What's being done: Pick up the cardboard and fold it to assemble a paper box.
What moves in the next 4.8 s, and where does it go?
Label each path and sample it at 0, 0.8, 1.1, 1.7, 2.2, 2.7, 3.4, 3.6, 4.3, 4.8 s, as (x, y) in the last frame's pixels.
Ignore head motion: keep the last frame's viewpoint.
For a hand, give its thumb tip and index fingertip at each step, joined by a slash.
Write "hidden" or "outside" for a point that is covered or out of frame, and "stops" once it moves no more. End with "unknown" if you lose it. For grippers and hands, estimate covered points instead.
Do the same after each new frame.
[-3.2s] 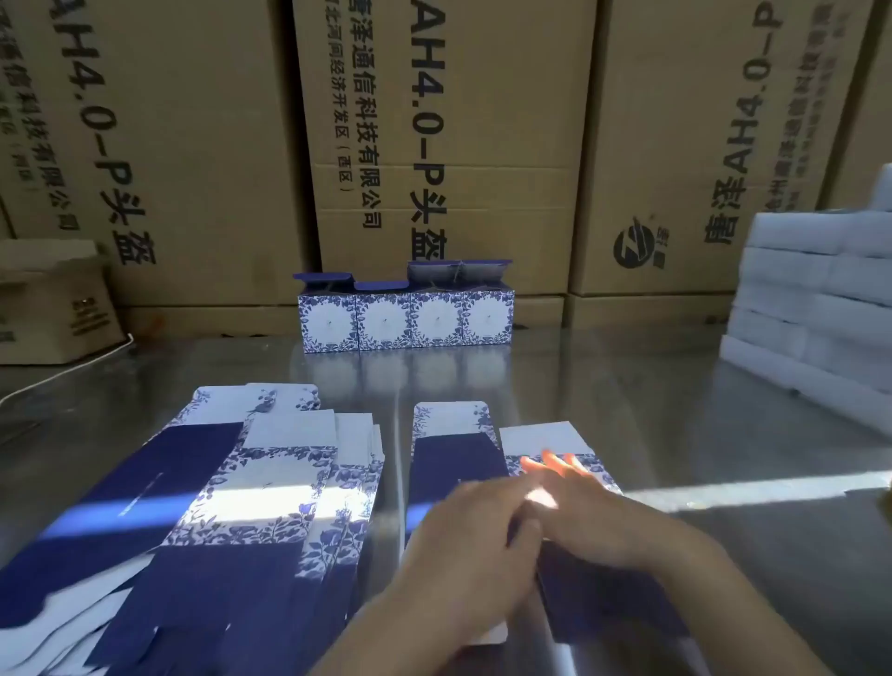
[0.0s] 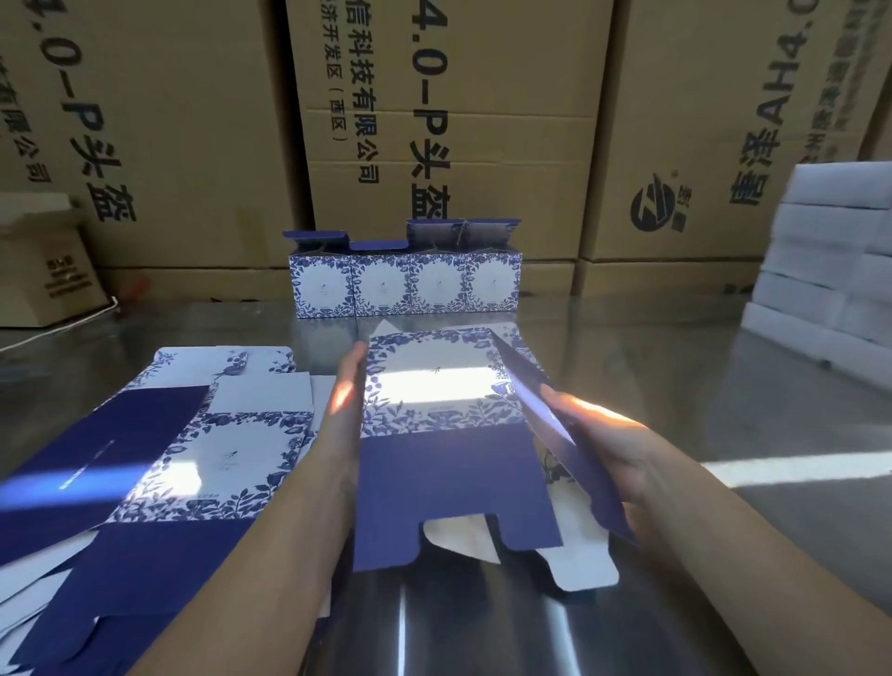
blue and white floral paper box: (474, 432) (491, 425) (493, 423) (493, 430) (482, 402) (460, 403) (458, 378) (467, 373) (477, 366) (477, 364)
left hand: (364, 343)/(382, 345) (442, 391)/(444, 421) (448, 414)/(448, 423) (438, 421)/(413, 412) (361, 347)/(416, 380) (368, 400)/(416, 402) (406, 360)/(451, 372) (429, 419)/(464, 382) (475, 420)/(471, 383) (515, 440)/(501, 408)
right hand: (533, 396)/(518, 415) (536, 386)/(529, 411) (534, 395)/(527, 418) (534, 418)/(543, 428) (535, 392)/(536, 417) (503, 408)/(493, 375) (498, 421)/(481, 369) (490, 420)/(482, 365) (495, 419)/(507, 366) (491, 426)/(496, 363)

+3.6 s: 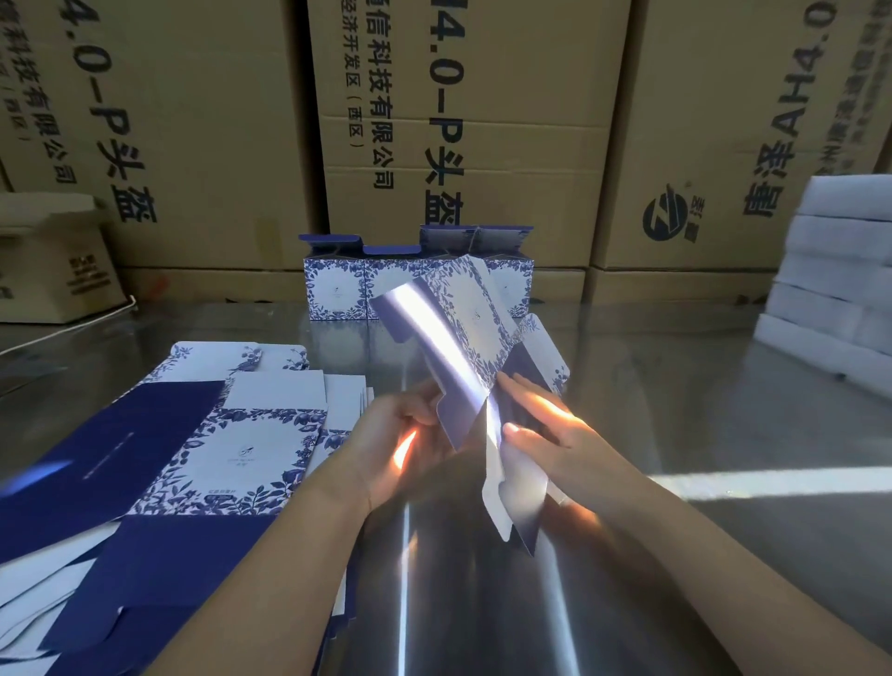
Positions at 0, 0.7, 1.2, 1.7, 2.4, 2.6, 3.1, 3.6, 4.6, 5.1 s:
blue and white floral paper box: (481, 376) (490, 370) (491, 368) (507, 357) (521, 360) (517, 362) (516, 360) (528, 337) (504, 371) (485, 367)
left hand: (443, 421)/(479, 385) (488, 424)/(485, 387) (529, 444)/(515, 411) (507, 435)/(522, 403) (510, 425)/(516, 362) (499, 424)/(507, 358) (495, 416)/(499, 354) (513, 428)/(522, 356) (507, 450)/(469, 356) (386, 326)/(453, 349)
right hand: (503, 423)/(496, 369) (508, 423)/(522, 370) (504, 430)/(510, 368) (511, 423)/(526, 353) (513, 422)/(515, 355) (517, 420)/(514, 362) (520, 416)/(528, 354) (517, 426)/(499, 434) (547, 426)/(545, 344) (554, 402)/(562, 351)

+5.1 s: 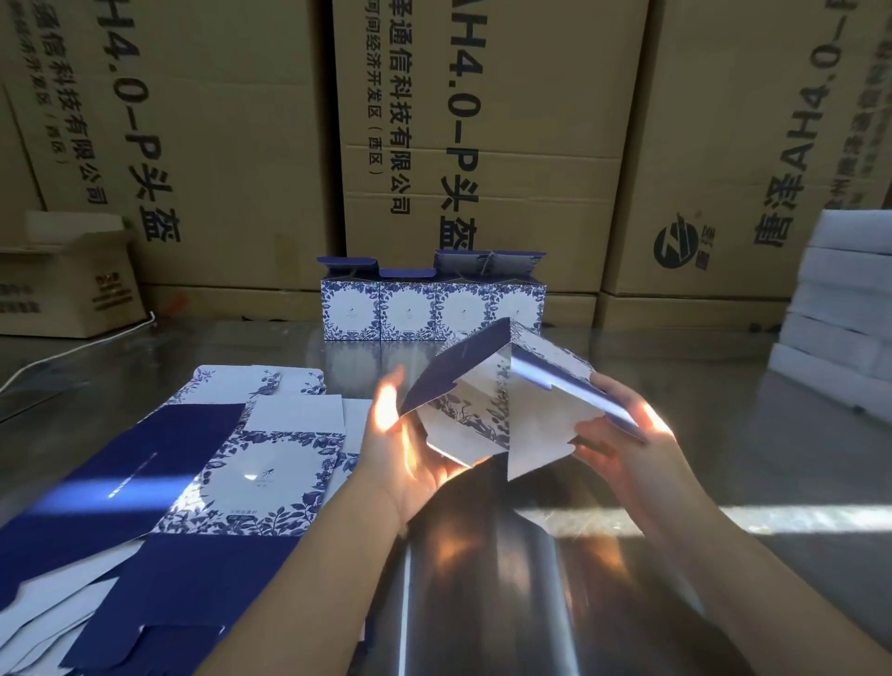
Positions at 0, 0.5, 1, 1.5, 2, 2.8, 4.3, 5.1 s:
blue and white floral paper box: (505, 394) (496, 375) (525, 410) (482, 426) (479, 413) (516, 437) (519, 426) (532, 402)
left hand: (411, 353)/(472, 376) (406, 388)/(415, 369) (435, 403)/(449, 411) (452, 387)/(507, 400) (425, 392)/(458, 415) (460, 448)/(452, 447) (472, 392)/(512, 424) (459, 419)/(471, 370)
right hand: (573, 431)/(581, 380) (602, 422)/(574, 389) (638, 398)/(613, 375) (542, 400)/(517, 397) (550, 434)/(520, 437) (582, 450)/(580, 436) (603, 386)/(565, 361) (599, 379)/(555, 393)

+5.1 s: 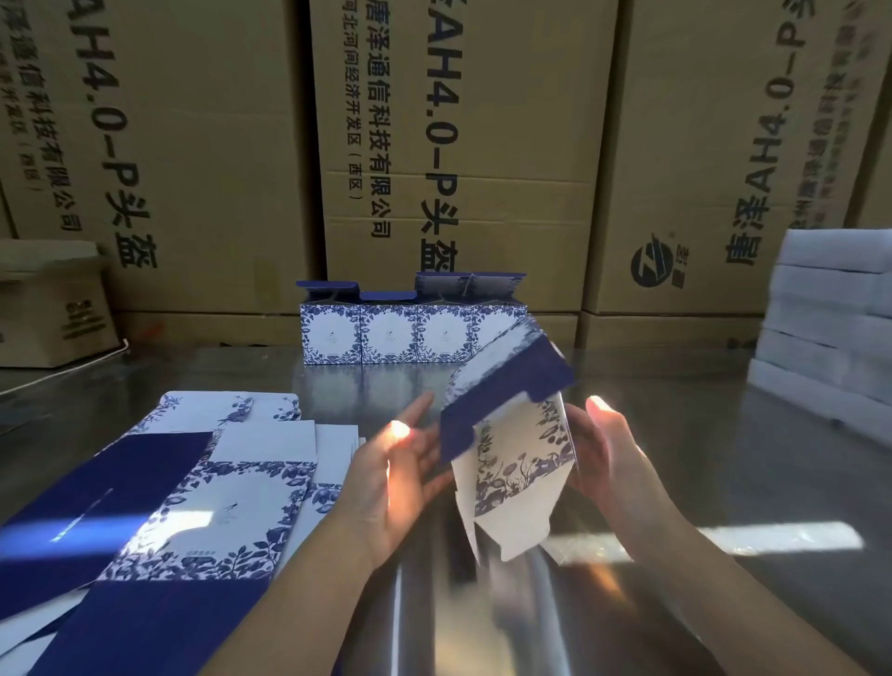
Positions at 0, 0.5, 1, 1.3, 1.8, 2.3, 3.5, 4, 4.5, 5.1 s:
blue and white floral paper box: (509, 425) (511, 445) (499, 452) (499, 452) (499, 478) (508, 487) (522, 498) (503, 486) (502, 484) (490, 476)
left hand: (432, 446)/(446, 393) (433, 462)/(445, 398) (413, 451)/(450, 431) (404, 456)/(453, 440) (474, 453)/(481, 415) (483, 444)/(488, 423) (498, 453)/(507, 437) (478, 436)/(481, 436) (480, 437)/(484, 436) (468, 433)/(475, 434)
right hand: (574, 400)/(533, 415) (550, 446)/(548, 411) (551, 463)/(549, 434) (563, 450)/(545, 444) (554, 457)/(536, 424) (548, 440)/(535, 441) (510, 458)/(501, 447) (515, 441)/(516, 431) (519, 441)/(518, 436) (527, 443)/(524, 433)

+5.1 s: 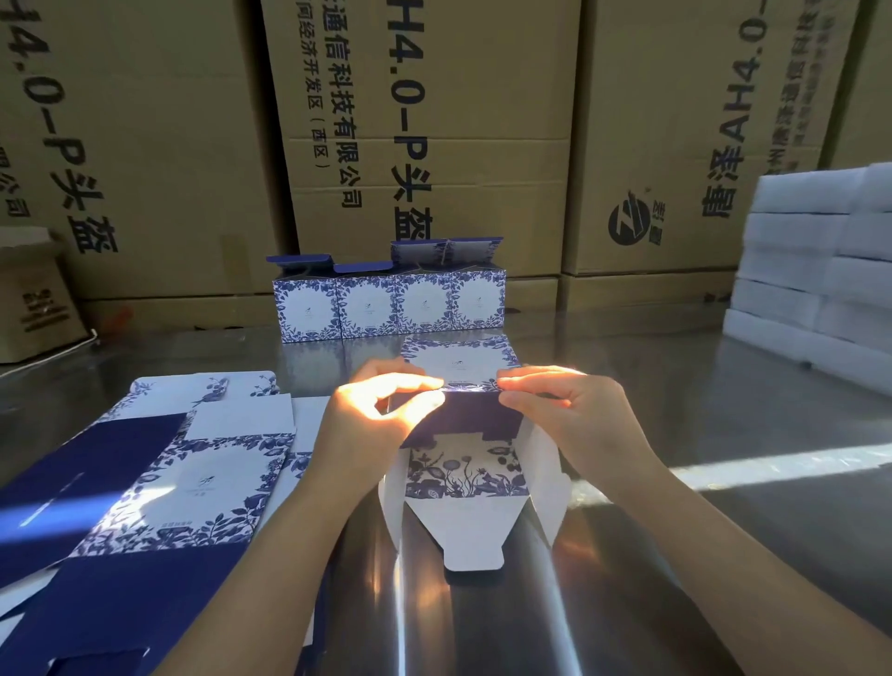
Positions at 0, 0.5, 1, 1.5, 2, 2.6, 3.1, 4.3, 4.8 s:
blue and white floral paper box: (467, 429) (477, 433) (477, 441) (480, 439) (478, 441) (466, 427) (470, 419) (469, 338) (449, 370)
left hand: (443, 390)/(448, 388) (458, 396)/(464, 381) (471, 395)/(476, 400) (459, 397)/(461, 385) (457, 397)/(465, 395) (427, 391)/(431, 381) (376, 444)/(414, 388) (410, 426)/(418, 345) (386, 369)/(394, 365)
right hand: (502, 395)/(498, 385) (504, 389)/(492, 380) (493, 400)/(486, 395) (499, 397)/(493, 391) (492, 399)/(484, 400) (519, 380)/(514, 381) (532, 467)/(505, 422) (509, 370)/(509, 354) (516, 402)/(511, 360)

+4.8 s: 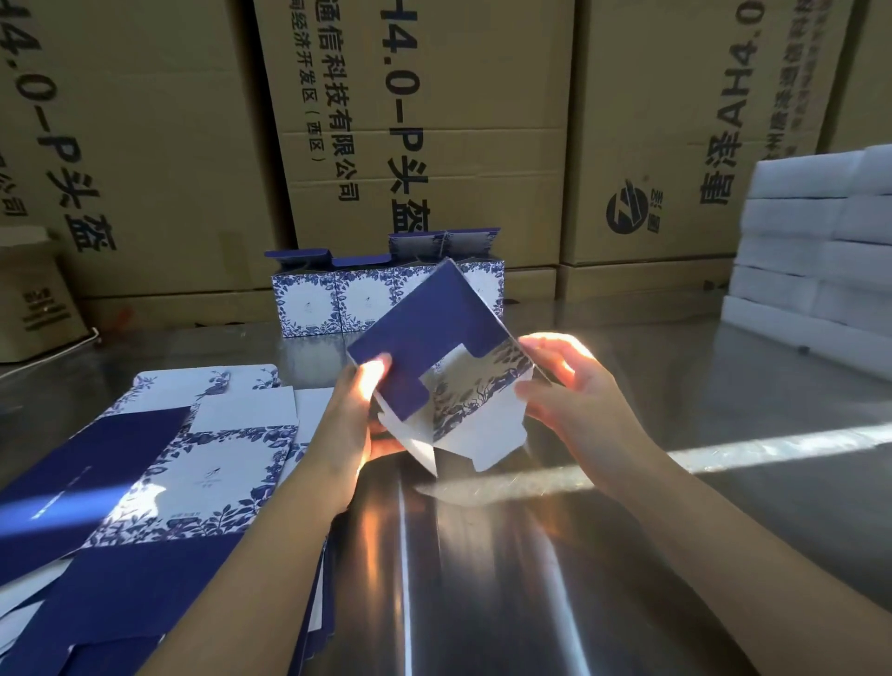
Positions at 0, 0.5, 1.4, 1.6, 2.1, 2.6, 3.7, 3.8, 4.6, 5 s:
blue and white floral paper box: (449, 360) (461, 400) (462, 420) (464, 420) (478, 428) (479, 427) (487, 432) stops
left hand: (387, 360)/(394, 356) (420, 399)/(397, 322) (449, 394)/(446, 374) (450, 394)/(450, 373) (484, 415)/(476, 384) (480, 404)/(471, 384) (486, 411)/(484, 384) (487, 411)/(485, 385) (444, 369)/(480, 382) (477, 394)/(487, 380)
right hand: (515, 390)/(510, 348) (521, 380)/(517, 359) (529, 394)/(492, 399) (525, 380)/(499, 374) (515, 373)/(504, 374) (504, 388)/(507, 376) (501, 396)/(502, 390) (502, 394)/(502, 392) (500, 396)/(499, 384) (492, 398)/(488, 385)

